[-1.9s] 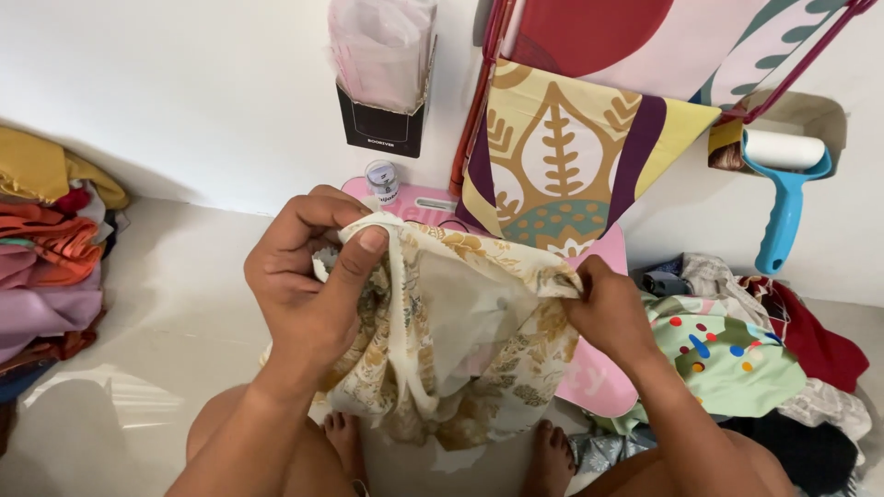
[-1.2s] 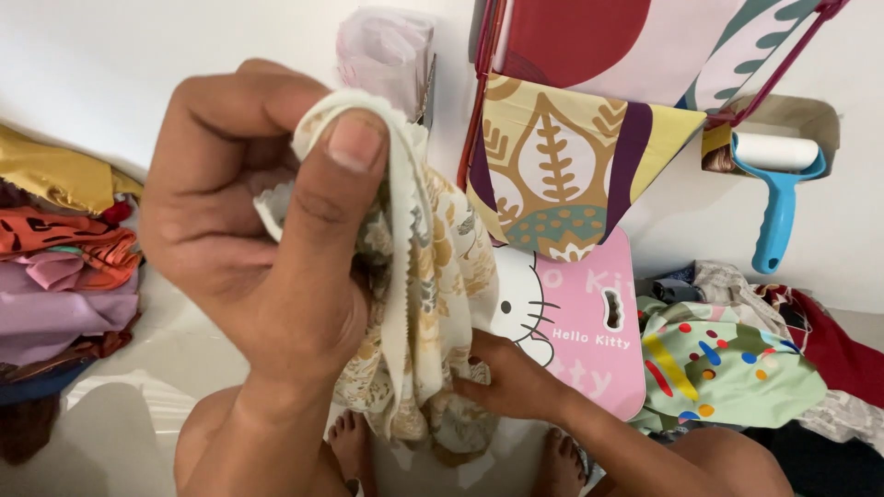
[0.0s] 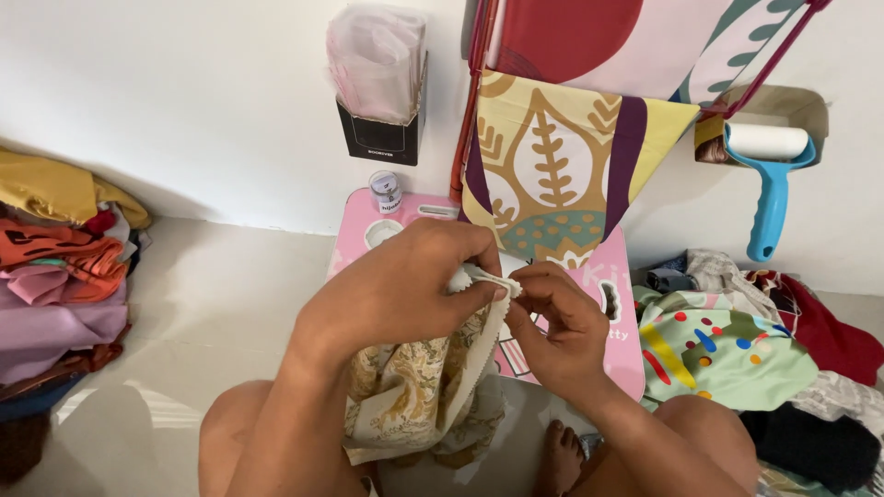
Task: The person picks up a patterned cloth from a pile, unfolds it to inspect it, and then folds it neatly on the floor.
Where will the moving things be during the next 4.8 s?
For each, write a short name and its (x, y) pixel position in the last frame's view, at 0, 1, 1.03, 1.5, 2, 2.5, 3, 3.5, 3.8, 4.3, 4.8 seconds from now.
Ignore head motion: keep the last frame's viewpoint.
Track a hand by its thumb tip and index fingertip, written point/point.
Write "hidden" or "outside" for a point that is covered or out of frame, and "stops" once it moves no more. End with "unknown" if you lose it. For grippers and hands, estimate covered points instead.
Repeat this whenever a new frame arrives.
cream and gold floral cloth: (414, 380) (429, 368) (429, 368) (434, 374) (432, 332) (404, 327) (415, 325) (415, 323) (410, 320) (388, 311) (375, 336)
left hand: (485, 297)/(483, 283) (481, 273)/(481, 256) (481, 272)/(481, 256) (496, 276)/(491, 265) (428, 239)/(414, 234) (375, 164)/(361, 169) (414, 176)/(402, 178) (425, 180)/(413, 186) (398, 171)/(386, 174) (306, 190)/(292, 189) (244, 259)/(222, 235)
right hand: (511, 314)/(516, 291) (518, 301)/(514, 290) (518, 301)/(511, 289) (498, 337)/(492, 310) (546, 282)/(548, 272) (494, 375)/(473, 362) (464, 369)/(444, 361) (432, 377)/(431, 366) (439, 370)/(442, 368) (526, 340)/(528, 337) (543, 357)/(534, 341)

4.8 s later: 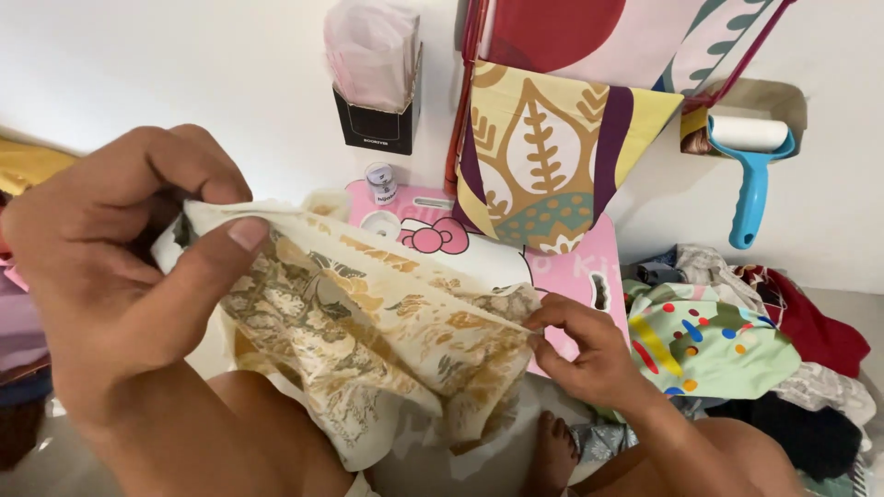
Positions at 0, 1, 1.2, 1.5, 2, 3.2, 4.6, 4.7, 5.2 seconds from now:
cream and gold floral cloth: (373, 318) (397, 354) (396, 361) (375, 361) (402, 354) (386, 320) (429, 364) (429, 361) (419, 365)
left hand: (249, 236)/(229, 211) (373, 281)/(357, 260) (356, 302)/(338, 283) (326, 304)/(292, 284) (373, 276)/(345, 258) (225, 240)/(220, 237) (474, 300)/(477, 290) (466, 291)/(470, 280) (440, 280)/(449, 268)
right hand: (536, 345)/(527, 328) (453, 348)/(449, 338) (450, 354)/(455, 349) (471, 351)/(459, 333) (480, 372)/(477, 358) (583, 304)/(593, 289) (500, 300)/(503, 290) (503, 307)/(506, 302) (494, 357)/(510, 358)

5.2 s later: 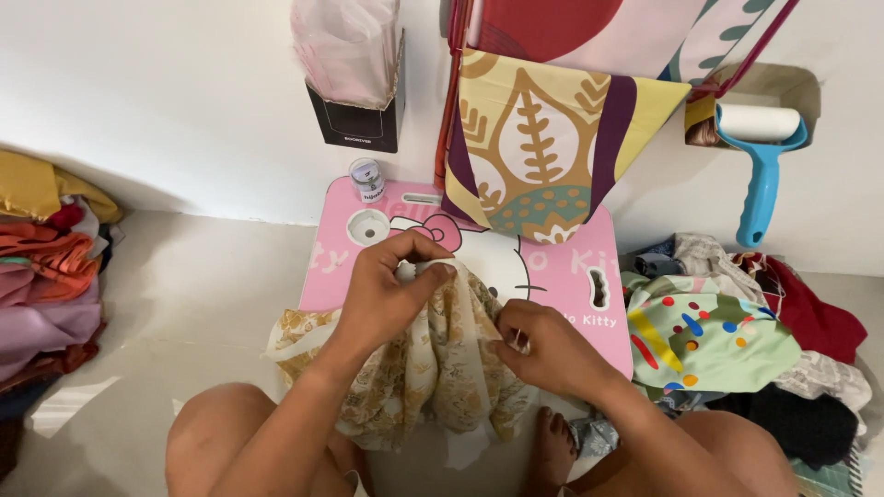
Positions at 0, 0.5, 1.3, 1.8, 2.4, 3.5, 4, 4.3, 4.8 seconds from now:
cream and gold floral cloth: (421, 359) (419, 358) (416, 349) (411, 354) (413, 346) (409, 339) (441, 340) (451, 360) (420, 333)
left hand: (441, 272)/(451, 258) (440, 273)/(446, 259) (429, 255)/(436, 249) (437, 260)/(437, 254) (394, 260)/(396, 253) (388, 240)/(385, 238) (385, 277)/(385, 273) (393, 302)/(385, 294) (313, 229)/(302, 225)
right hand: (497, 349)/(514, 349) (481, 333)/(476, 321) (499, 319)/(481, 317) (451, 351)/(457, 337) (503, 338)/(508, 338) (478, 343)/(484, 327) (570, 306)/(562, 315) (571, 334)/(568, 300) (547, 366)/(550, 359)

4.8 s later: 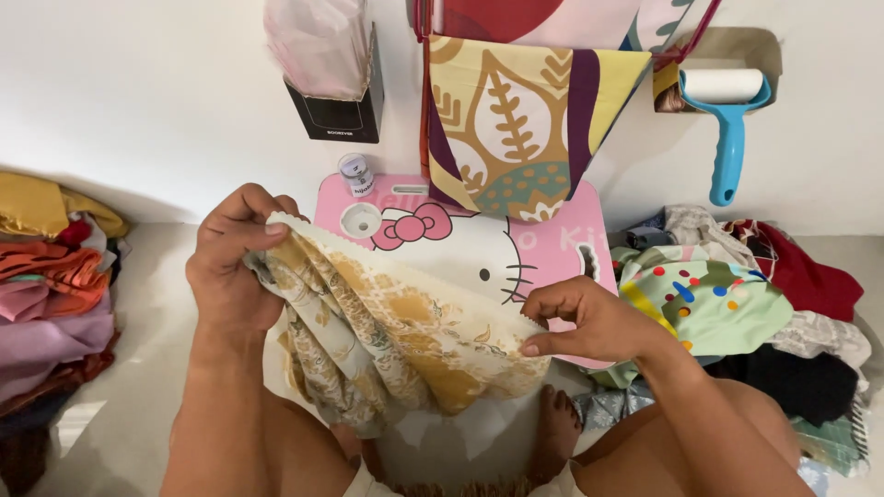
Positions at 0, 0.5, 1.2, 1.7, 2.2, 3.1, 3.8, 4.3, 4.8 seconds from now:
cream and gold floral cloth: (394, 329) (382, 328) (382, 314) (372, 310) (376, 313) (391, 311) (392, 311) (396, 308) (398, 321)
left hand: (279, 235)/(269, 231) (226, 217)/(220, 221) (185, 225)/(173, 223) (165, 225)/(157, 229) (163, 224)/(155, 227) (170, 220)/(171, 220) (181, 218)/(183, 214) (182, 213)/(184, 215) (167, 247)/(167, 247)
right hand: (525, 353)/(528, 345) (537, 336)/(549, 334) (595, 293)/(593, 284) (597, 285)/(592, 276) (598, 285)/(597, 268) (624, 251)/(629, 241) (633, 248)/(638, 235) (638, 241)/(655, 213) (696, 283)/(700, 278)

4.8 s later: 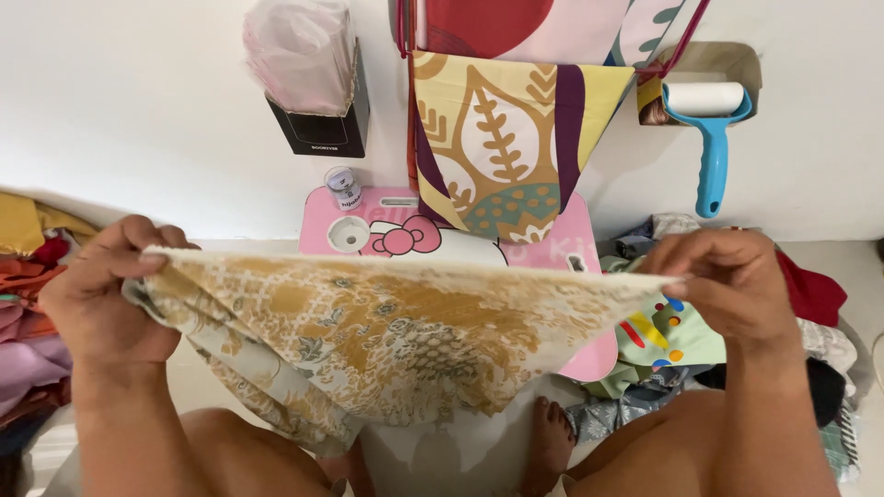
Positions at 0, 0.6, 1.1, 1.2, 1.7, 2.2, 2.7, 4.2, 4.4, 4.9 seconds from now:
cream and gold floral cloth: (380, 334) (440, 326) (408, 355) (402, 353) (387, 353) (404, 351) (403, 356) (398, 357) stops
left hand: (144, 264)/(144, 264) (323, 251)/(318, 253) (327, 211)/(380, 215) (347, 222)/(399, 215) (435, 262)/(449, 230) (450, 315)/(455, 273) (444, 302)/(450, 299) (467, 305)/(466, 296) (467, 307)/(468, 295) (466, 319)/(453, 303)
right hand: (675, 290)/(679, 285) (635, 228)/(646, 220) (481, 296)/(483, 263) (460, 312)/(456, 267) (438, 319)/(442, 309) (475, 307)/(473, 297) (477, 305)/(475, 293) (471, 291)/(479, 278) (479, 285)/(482, 272) (479, 293)/(482, 265)

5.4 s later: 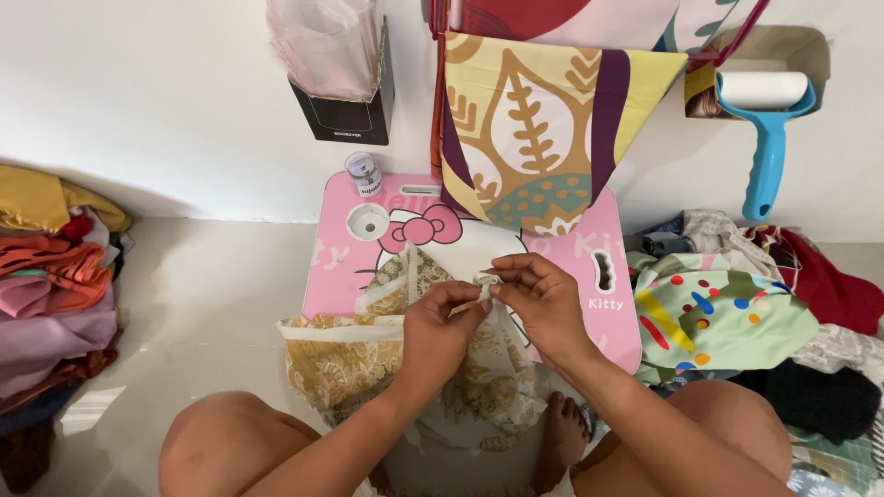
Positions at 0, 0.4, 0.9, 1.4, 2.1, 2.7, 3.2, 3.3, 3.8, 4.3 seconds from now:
left hand: (487, 307)/(477, 300) (485, 305)/(481, 300) (458, 286)/(456, 285) (476, 288)/(472, 291) (496, 315)/(490, 303) (496, 319)/(491, 314) (493, 307)/(489, 308) (492, 304)/(491, 307) (493, 307)/(495, 304) (490, 302)/(497, 303)
right hand: (492, 289)/(498, 263) (491, 286)/(489, 273) (496, 276)/(498, 272) (492, 280)/(496, 278) (503, 287)/(498, 284) (508, 290)/(502, 288) (496, 283)/(497, 286) stops

